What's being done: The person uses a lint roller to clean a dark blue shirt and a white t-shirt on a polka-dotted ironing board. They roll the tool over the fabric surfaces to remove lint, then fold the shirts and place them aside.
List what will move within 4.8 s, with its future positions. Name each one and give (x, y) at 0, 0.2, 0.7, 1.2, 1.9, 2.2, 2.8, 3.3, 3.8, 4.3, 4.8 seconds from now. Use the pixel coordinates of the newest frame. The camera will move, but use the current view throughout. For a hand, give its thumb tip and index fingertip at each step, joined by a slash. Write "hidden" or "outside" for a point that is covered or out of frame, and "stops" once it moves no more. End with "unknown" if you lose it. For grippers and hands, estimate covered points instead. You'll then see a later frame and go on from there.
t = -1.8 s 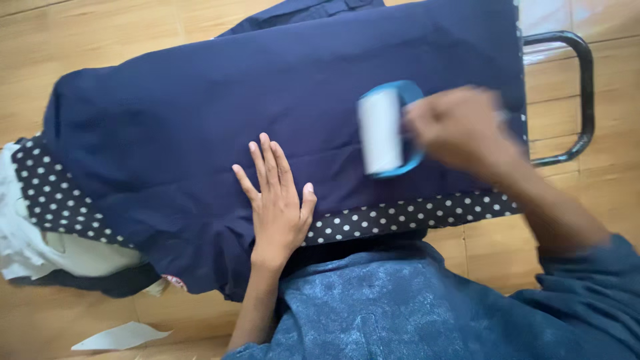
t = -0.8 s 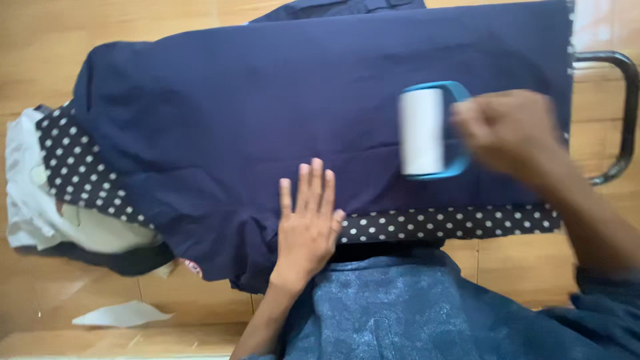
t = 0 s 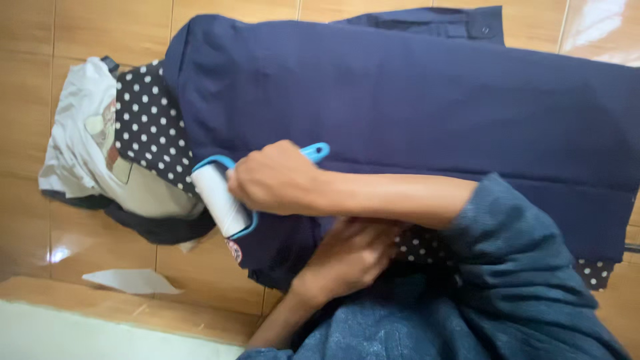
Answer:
blue lint roller: (238, 190) (278, 137) (185, 151) (233, 141) (286, 128) (424, 111) (467, 141) (565, 161) (465, 193) (577, 206) (458, 194)
left hand: (390, 255)/(396, 231) (359, 215)/(359, 179) (358, 216)/(357, 187) (352, 219)/(352, 184) (353, 216)/(361, 179) (351, 215)/(366, 185) (349, 217)/(368, 182) (353, 203)/(363, 178) (354, 204)/(368, 177) (351, 201)/(363, 175) (353, 200)/(366, 172)
right hand: (237, 183)/(257, 182) (275, 124)/(302, 135) (175, 139)/(204, 149) (221, 121)/(256, 140) (288, 112)/(312, 128) (440, 91)/(451, 118) (492, 120)/(502, 147) (601, 146)/(604, 183) (484, 174)/(496, 196) (607, 196)/(608, 229) (474, 177)/(487, 204)

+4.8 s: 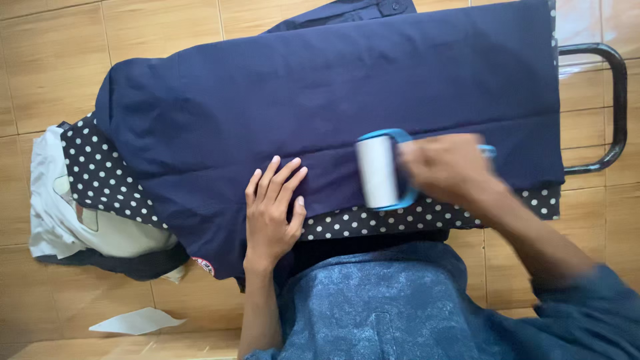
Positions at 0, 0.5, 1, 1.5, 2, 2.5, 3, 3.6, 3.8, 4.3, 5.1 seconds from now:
blue lint roller: (398, 168) (519, 152) (396, 169) (498, 151) (401, 150) (487, 116) (374, 121) (450, 79) (529, 83) (238, 184) (64, 233)
left hand: (299, 198)/(303, 170) (298, 196)/(302, 166) (305, 201)/(300, 164) (307, 199)/(304, 164) (309, 202)/(299, 163) (299, 203)/(291, 164) (301, 203)/(297, 167) (301, 201)/(298, 168) (301, 201)/(298, 167) (302, 196)/(286, 175) (221, 200)/(193, 179)
right hand: (406, 148)/(427, 170) (541, 131)/(554, 163) (407, 148)/(426, 170) (519, 132)/(532, 164) (412, 125)/(426, 141) (507, 91)/(523, 128) (386, 98)/(407, 125) (468, 48)/(488, 88) (563, 57)/(561, 99) (243, 183)/(251, 160) (70, 233)/(53, 239)

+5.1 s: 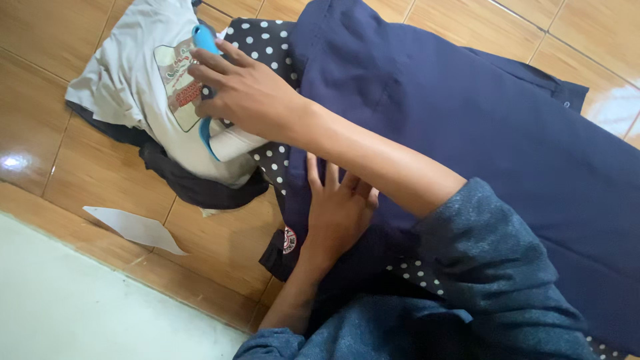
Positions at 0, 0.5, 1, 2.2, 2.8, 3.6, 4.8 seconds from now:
blue lint roller: (220, 112) (232, 107) (271, 99) stops
dark blue shirt: (450, 160) (450, 160) (450, 160) (483, 191) (521, 227) (576, 247) (583, 244)
left hand: (372, 190)/(374, 159) (378, 192)/(372, 162) (381, 192)/(361, 153) (397, 161)/(380, 144) (429, 348)/(406, 323) outside outside
right hand: (220, 114)/(203, 108) (241, 108)/(219, 104) (349, 179)/(329, 138) (633, 296)/outside outside (574, 352)/(570, 339) outside

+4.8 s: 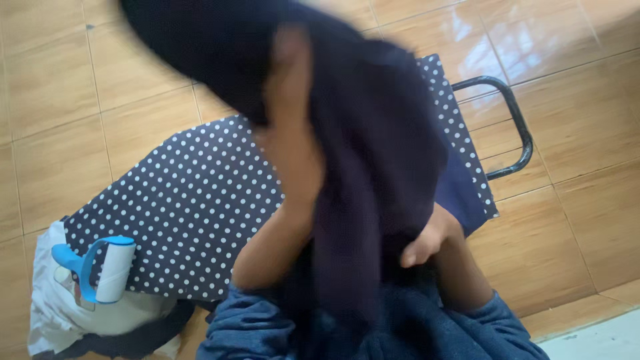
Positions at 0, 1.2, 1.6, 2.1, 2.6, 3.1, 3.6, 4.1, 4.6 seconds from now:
dark blue shirt: (360, 140) (338, 124) (337, 128) (361, 124) (417, 124) (484, 119) (482, 96) (483, 86) (474, 91)
left hand: (307, 106)/(296, 63) (314, 116)/(319, 98) (322, 98)/(313, 73) (308, 88)/(305, 60) (372, 27)/(352, 36) (415, 10)/(419, 20) (467, 84)/(457, 42) (465, 118)/(460, 68) (436, 177)/(446, 135)
right hand: (394, 258)/(365, 229) (356, 206)/(369, 124) (371, 209)/(354, 157) (430, 204)/(408, 164) (418, 210)/(417, 164) (516, 142)/(524, 100) (478, 116)/(517, 72) (493, 154)/(481, 124) (439, 171)/(455, 139)

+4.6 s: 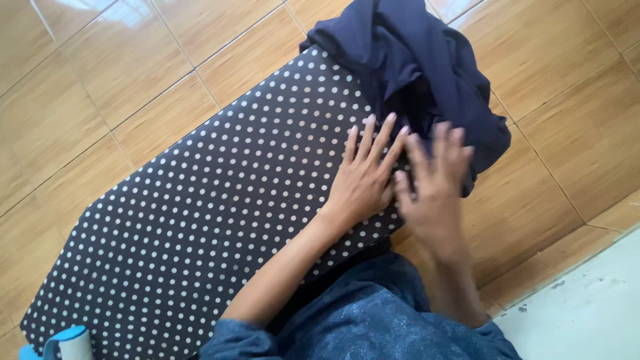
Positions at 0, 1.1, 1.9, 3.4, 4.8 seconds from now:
white printed t-shirt: outside outside outside outside (175, 304)
left hand: (399, 176)/(403, 130) (200, 359)/(189, 343) outside outside/(142, 342) (150, 313)/(131, 281)
right hand: (401, 171)/(412, 134) (198, 346)/(175, 336) outside (60, 352)/(58, 290) (236, 185)/(246, 175)

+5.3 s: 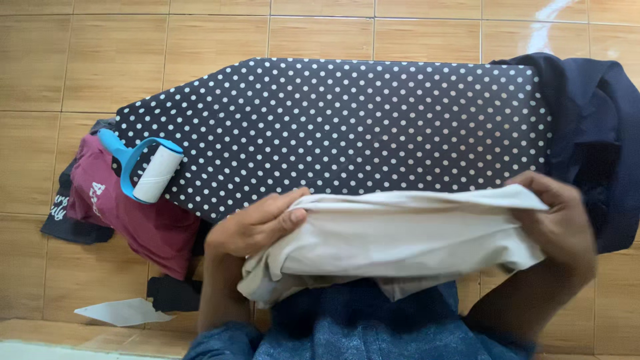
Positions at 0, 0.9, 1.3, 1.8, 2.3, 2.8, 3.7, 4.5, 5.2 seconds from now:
white printed t-shirt: (400, 235) (376, 188) (424, 41) (380, 141) (383, 147) (368, 157) (368, 157) (362, 150) (359, 148)
left hand: (303, 209)/(323, 205) (305, 151)/(310, 116) (287, 49)/(308, 18) (252, 219)/(288, 186) (274, 169)/(254, 140) (236, 195)/(217, 166) (268, 141)/(248, 106) (274, 171)/(253, 136) (272, 127)/(248, 90)
right hand: (505, 199)/(502, 195) (473, 162)/(474, 150) (549, 69)/(574, 42) (498, 205)/(490, 195) (489, 239)/(477, 198) (467, 159)/(486, 130) (450, 150)/(485, 115) (440, 180)/(470, 151) (443, 116)/(468, 80)

